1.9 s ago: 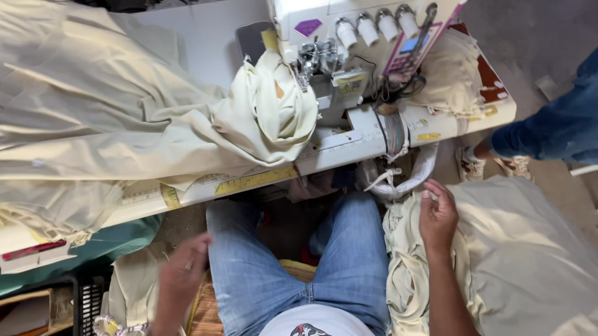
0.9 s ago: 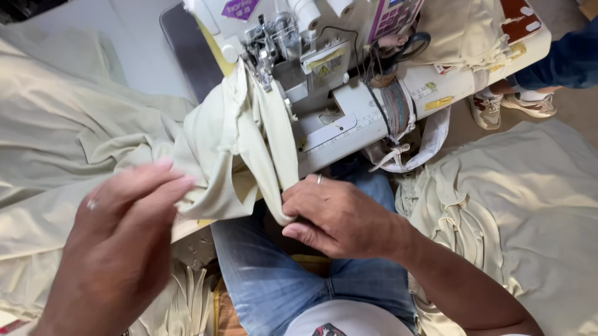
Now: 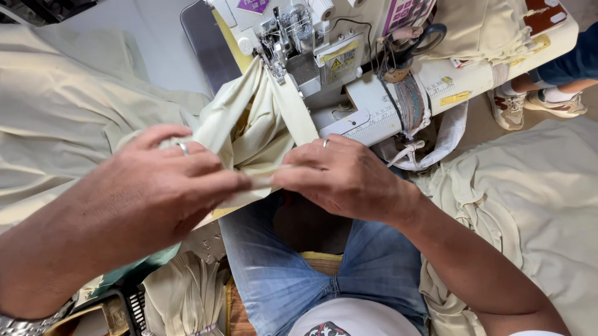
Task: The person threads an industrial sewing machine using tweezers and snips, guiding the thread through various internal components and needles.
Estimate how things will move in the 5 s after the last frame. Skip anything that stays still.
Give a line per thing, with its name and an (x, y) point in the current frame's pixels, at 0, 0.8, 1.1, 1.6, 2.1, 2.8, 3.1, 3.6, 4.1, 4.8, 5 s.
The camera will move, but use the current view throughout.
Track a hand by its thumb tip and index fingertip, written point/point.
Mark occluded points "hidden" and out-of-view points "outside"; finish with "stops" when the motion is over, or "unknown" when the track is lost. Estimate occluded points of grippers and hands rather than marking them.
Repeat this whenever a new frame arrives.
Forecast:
pale cream garment: (159, 126) (157, 121) (158, 120) (154, 136) (155, 161) (180, 130) (153, 138) (157, 140) (154, 147) (166, 142) (165, 144)
left hand: (223, 200)/(254, 190) (212, 184)/(237, 196) (213, 170)/(215, 187) (243, 171)/(240, 183) (255, 284)/(262, 276) (233, 252)/(200, 251) (213, 263)/(204, 254) (184, 201)/(172, 215) (206, 245)/(195, 252) (282, 153)/(266, 147) (278, 139)/(269, 136)
right hand: (283, 183)/(276, 178) (292, 184)/(282, 181) (298, 178)/(284, 181) (288, 207)/(290, 204) (259, 221)/(257, 218) (295, 196)/(296, 158) (249, 208)/(243, 190) (243, 182)/(249, 179) (273, 141)/(270, 135) (307, 155)/(300, 155) (303, 152)/(296, 151)

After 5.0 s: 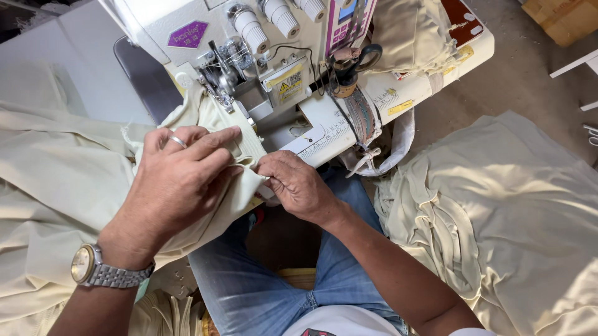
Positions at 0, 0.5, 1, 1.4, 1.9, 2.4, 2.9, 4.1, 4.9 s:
pale cream garment: (117, 182) (112, 168) (117, 164) (119, 165) (117, 165) (114, 166) (137, 188) (67, 206) (65, 213)
left hand: (237, 167)/(228, 165) (234, 167)/(228, 162) (220, 162)/(209, 172) (243, 167)/(226, 171) (224, 163)/(217, 170) (236, 159)/(223, 168) (147, 185)/(134, 178) (218, 330)/(237, 324) outside
right hand: (265, 176)/(258, 176) (264, 150)/(254, 146) (250, 146)/(237, 140) (261, 151)/(250, 149) (248, 148)/(238, 146) (269, 161)/(260, 157) (249, 136)/(245, 134) (214, 223)/(205, 214) (219, 198)/(226, 187)

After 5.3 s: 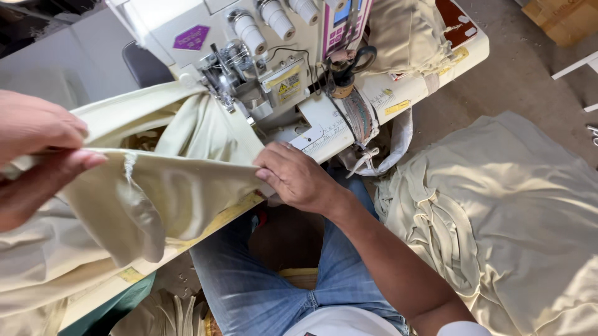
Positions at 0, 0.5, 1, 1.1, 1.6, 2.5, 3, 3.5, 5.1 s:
pale cream garment: (121, 201) (136, 183) (154, 154) (108, 144) (66, 152) (65, 161) (78, 134) (55, 195) hidden
left hand: (104, 152)/(72, 171) (91, 162)/(97, 183) (151, 183)/(138, 176) (194, 198)/(200, 180) (143, 102)/(155, 125) (200, 135)/(221, 109) (129, 67)/(125, 41) (204, 207)/(205, 188) unknown
right hand: (257, 173)/(263, 175) (241, 146)/(236, 148) (250, 166)/(252, 174) (255, 171)/(255, 178) (234, 147)/(239, 151) (232, 129)/(224, 131) (251, 160)/(244, 139) (244, 171)/(234, 153) outside

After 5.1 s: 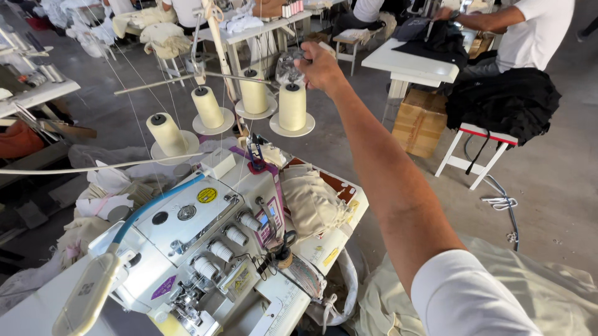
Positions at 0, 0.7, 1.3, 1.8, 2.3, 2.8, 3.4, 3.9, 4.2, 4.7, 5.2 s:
metal cloth plate with yellow tape: (168, 325) (168, 325) (168, 325) outside outside outside stops
white front machine cover with warning label: (237, 283) (237, 283) (237, 283) (237, 283) (237, 283) (237, 283) (267, 313) (262, 318) stops
right hand: (297, 61)/(303, 45) (312, 92)/(324, 70) (300, 247)/(296, 241) (301, 247)/(300, 246) (301, 250)/(299, 249) (301, 250)/(299, 250) (303, 250)/(300, 251) (304, 250)/(302, 252) (299, 270)/(295, 271) (279, 297)/(280, 295) (270, 289)/(269, 290)

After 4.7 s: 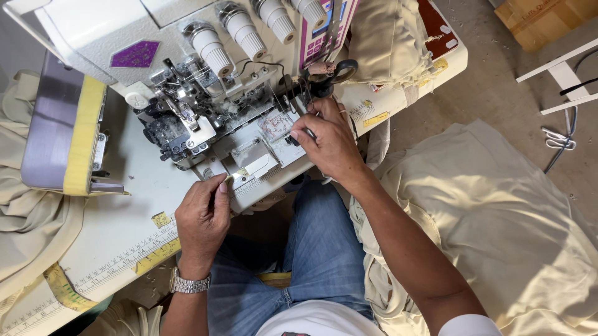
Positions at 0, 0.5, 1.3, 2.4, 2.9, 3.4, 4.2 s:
metal tweezers: (334, 28) (334, 28) (334, 28) (334, 28) (334, 28) (334, 28) (364, 41)
left hand: (220, 183)/(226, 173) (221, 183)/(226, 172) (221, 182)/(227, 173) (220, 185)/(225, 177) (220, 188)/(225, 178) (228, 166)/(233, 154) (226, 173)/(231, 165)
right hand: (295, 132)/(297, 132) (288, 120)/(287, 121) (310, 137)/(306, 131) (273, 133)/(268, 125) (246, 116)/(244, 112) (268, 123)/(266, 120) (378, 29)/(394, 9)

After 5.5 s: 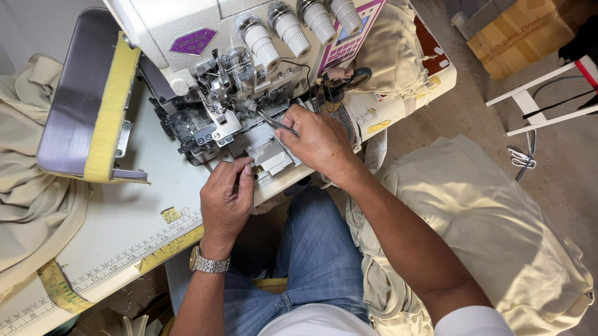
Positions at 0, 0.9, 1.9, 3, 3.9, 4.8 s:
metal tweezers: (277, 124) (283, 131) (309, 121) (337, 123) (326, 191) outside
left hand: (244, 166)/(251, 158) (263, 144)/(259, 132) (268, 141)/(269, 135) (271, 158)/(271, 159) (258, 212)/(264, 211) (247, 176)/(252, 176)
right hand: (284, 128)/(287, 128) (291, 141)/(296, 144) (303, 133)/(302, 137) (313, 131)/(308, 148) (307, 204)/(303, 204) outside/(400, 4)

